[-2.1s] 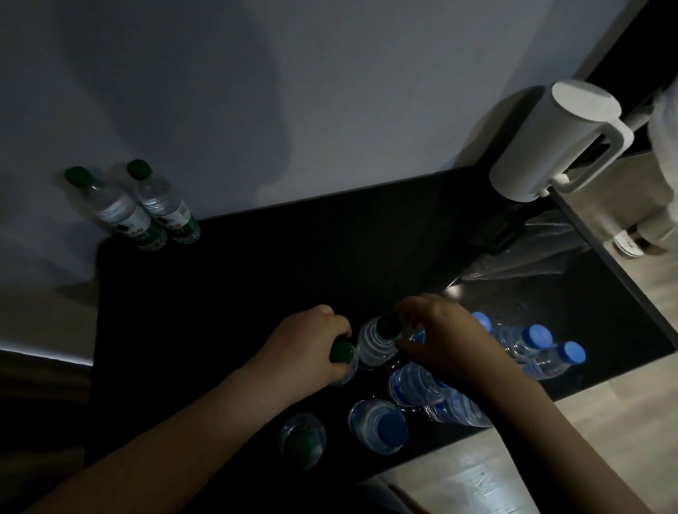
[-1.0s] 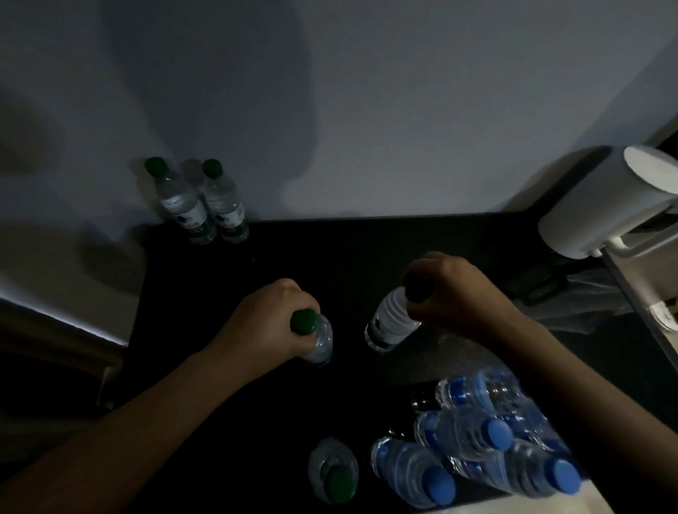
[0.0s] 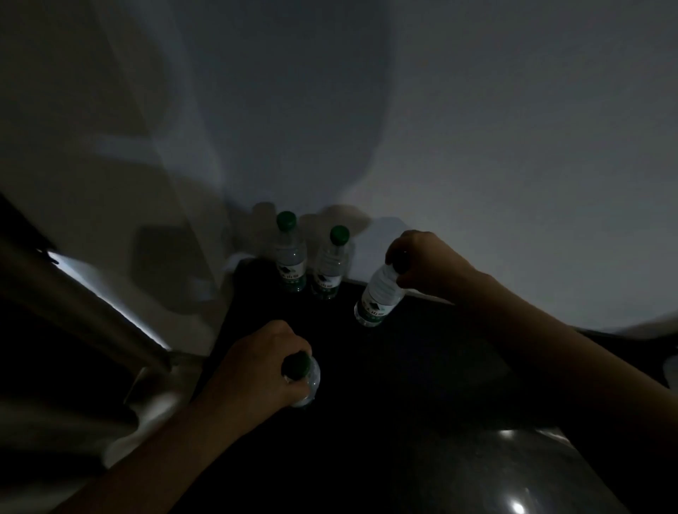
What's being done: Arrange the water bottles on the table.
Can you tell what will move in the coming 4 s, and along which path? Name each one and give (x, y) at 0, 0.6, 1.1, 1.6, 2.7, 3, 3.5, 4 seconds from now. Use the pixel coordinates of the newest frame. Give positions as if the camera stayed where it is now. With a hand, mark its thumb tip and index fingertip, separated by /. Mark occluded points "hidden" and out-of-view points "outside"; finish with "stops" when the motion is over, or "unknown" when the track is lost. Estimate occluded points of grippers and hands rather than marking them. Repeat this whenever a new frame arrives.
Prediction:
green-capped water bottle: (381, 291) (367, 273) (365, 270) (373, 273) stops
green-capped water bottle: (302, 378) (300, 372) (305, 369) (348, 339) (390, 277) (387, 281) (387, 281) (390, 259)
left hand: (304, 383)/(312, 360) (300, 368)/(305, 351) (309, 364)/(311, 347) (376, 328)/(365, 318) (439, 262)/(429, 254) (434, 262)/(425, 252) (435, 263)/(417, 249) (463, 340)/(455, 319)
right hand: (401, 275)/(389, 260) (382, 256)/(371, 241) (384, 250)/(369, 224) (452, 325)/(449, 297) (502, 376)/(498, 347) (495, 377)/(490, 348) (496, 378)/(490, 351) (530, 417)/(520, 385)

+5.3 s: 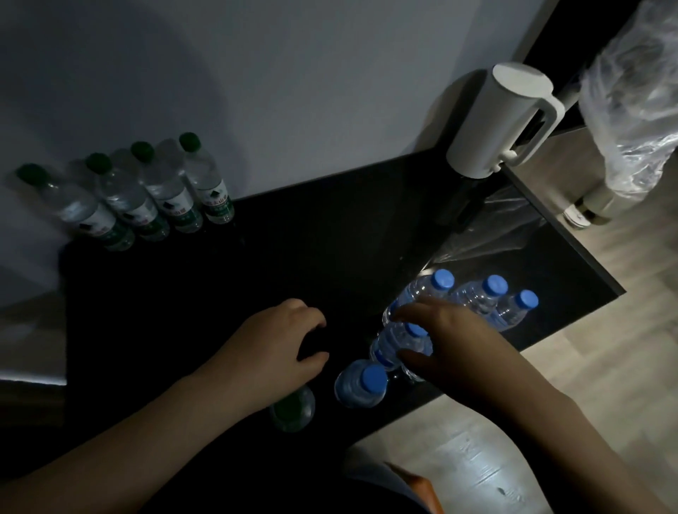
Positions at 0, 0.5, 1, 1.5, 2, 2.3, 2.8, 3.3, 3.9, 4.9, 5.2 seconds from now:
green-capped water bottle: (292, 409) (291, 410) (295, 396) (267, 326) (239, 225) (240, 201) (246, 165) (240, 164) (243, 168) (246, 174) (246, 175)
blue-capped water bottle: (361, 384) (355, 391) (354, 386) (339, 320) (323, 236) (311, 208) (312, 190) (307, 186) (301, 187) (284, 161) (282, 160)
left hand: (338, 345)/(336, 315) (321, 406)/(315, 366) (307, 406)/(304, 381) (275, 320)/(274, 304) (240, 214)/(245, 195) (238, 187)/(243, 170) (240, 146)/(247, 133) (232, 147)/(240, 135) (238, 151)/(245, 138) (238, 143)/(247, 135) (237, 142)/(247, 133)
right hand: (393, 343)/(379, 303) (361, 388)/(346, 351) (358, 384)/(347, 354) (348, 313)/(343, 295) (324, 220)/(320, 205) (313, 191)/(308, 177) (310, 172)/(303, 158) (304, 168)/(298, 155) (299, 166)/(293, 153) (274, 131)/(277, 123) (266, 127)/(281, 119)

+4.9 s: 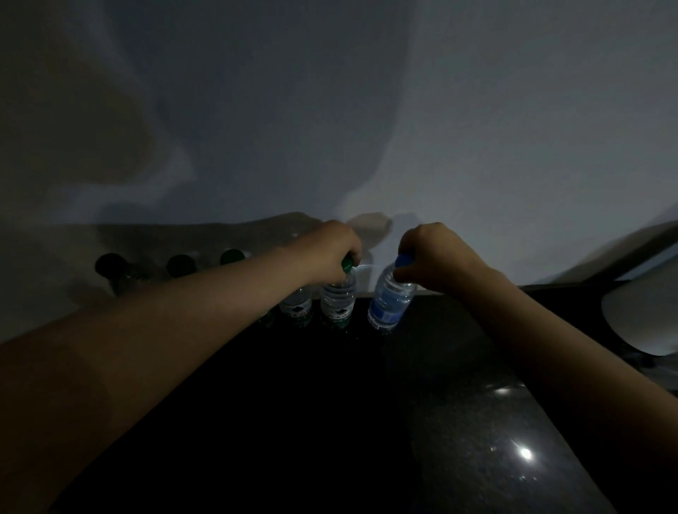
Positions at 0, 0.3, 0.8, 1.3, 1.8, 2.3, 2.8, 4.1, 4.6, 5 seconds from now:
blue-capped water bottle: outside outside outside outside outside outside outside outside outside (408, 418)
left hand: (343, 272)/(358, 260) (343, 271)/(358, 258) (343, 271)/(357, 259) (343, 272)/(356, 263) (342, 272)/(352, 261) (369, 345)/(383, 325) outside/(504, 498) outside outside (454, 417)/(429, 405)
right hand: (393, 267)/(399, 253) (383, 256)/(406, 248) (379, 252)/(400, 247) (408, 283)/(425, 273) (442, 315)/(458, 305) (521, 451)/(523, 421) outside outside outside outside

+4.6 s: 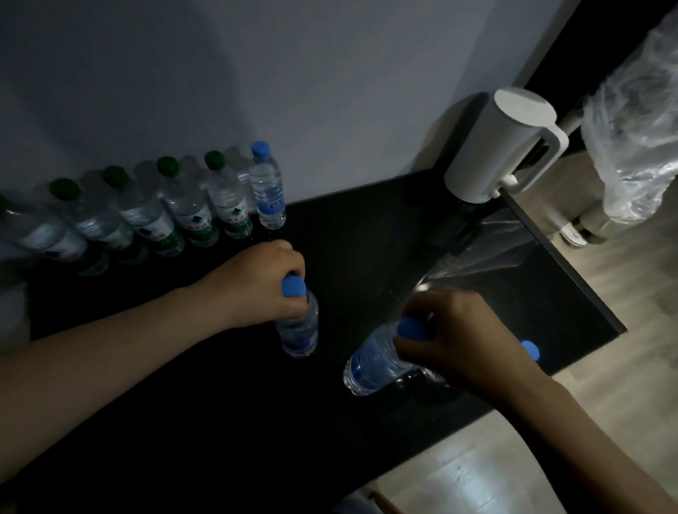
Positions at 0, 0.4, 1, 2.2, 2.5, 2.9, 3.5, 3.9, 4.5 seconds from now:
blue-capped water bottle: (298, 317) (286, 254) (305, 191) (300, 191) (300, 190) (301, 192) (301, 191) stops
blue-capped water bottle: (383, 357) (369, 258) (386, 208) (378, 189) (367, 177) (350, 160) (342, 158) (334, 164) (332, 157)
left hand: (307, 302)/(299, 291) (294, 215)/(273, 208) (318, 139)/(298, 138) (312, 145)/(295, 141) stops
right hand: (399, 339)/(399, 322) (378, 245)/(381, 228) (392, 200)/(393, 193) (381, 181)/(381, 171) (367, 160)/(367, 148) (354, 143)/(354, 133) (336, 129)/(351, 130) (327, 136)/(339, 134) (337, 132)/(350, 125)

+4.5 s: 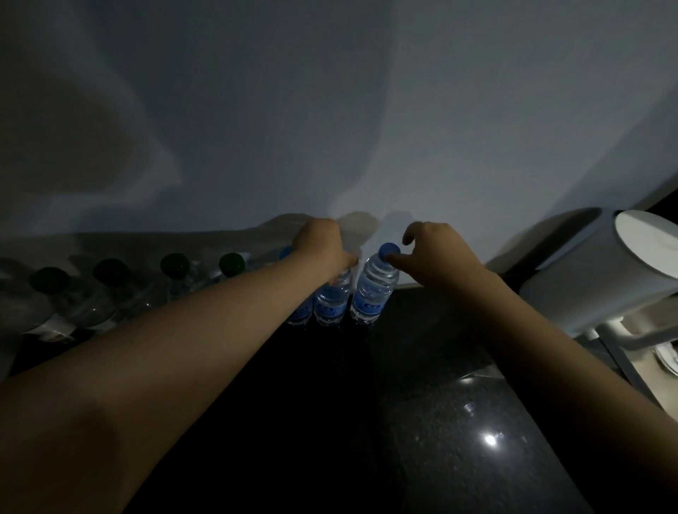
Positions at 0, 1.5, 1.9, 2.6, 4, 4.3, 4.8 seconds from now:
blue-capped water bottle: outside outside outside outside (350, 402) (349, 393) (354, 385)
blue-capped water bottle: hidden outside outside outside (439, 300) (428, 286) (416, 279)
left hand: (354, 256)/(337, 254) outside outside outside (375, 411)/(378, 390) (374, 389)/(378, 369) (377, 377)/(378, 359)
right hand: (387, 251)/(407, 241) outside outside outside (443, 265)/(460, 262) (430, 255)/(447, 251) (418, 247)/(432, 239)

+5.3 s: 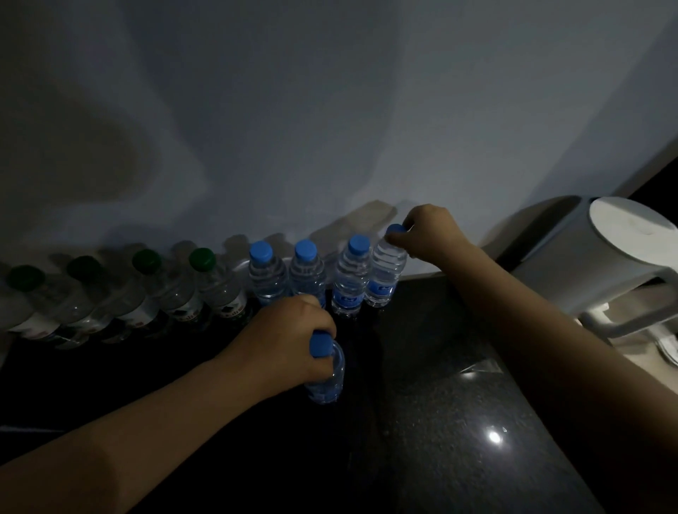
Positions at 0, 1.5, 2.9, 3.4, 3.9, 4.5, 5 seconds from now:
blue-capped water bottle: (325, 368) (432, 264) (431, 283) (431, 273) stops
blue-capped water bottle: outside outside outside outside outside outside (540, 420)
left hand: (333, 361)/(338, 344) (449, 247)/(461, 240) (466, 265)/(472, 252) (501, 512)/(520, 463) outside outside (399, 508)/(410, 466)
right hand: (389, 233)/(406, 233) (481, 367)/(489, 364) (509, 412)/(516, 403) outside outside outside (567, 402)/(593, 410)

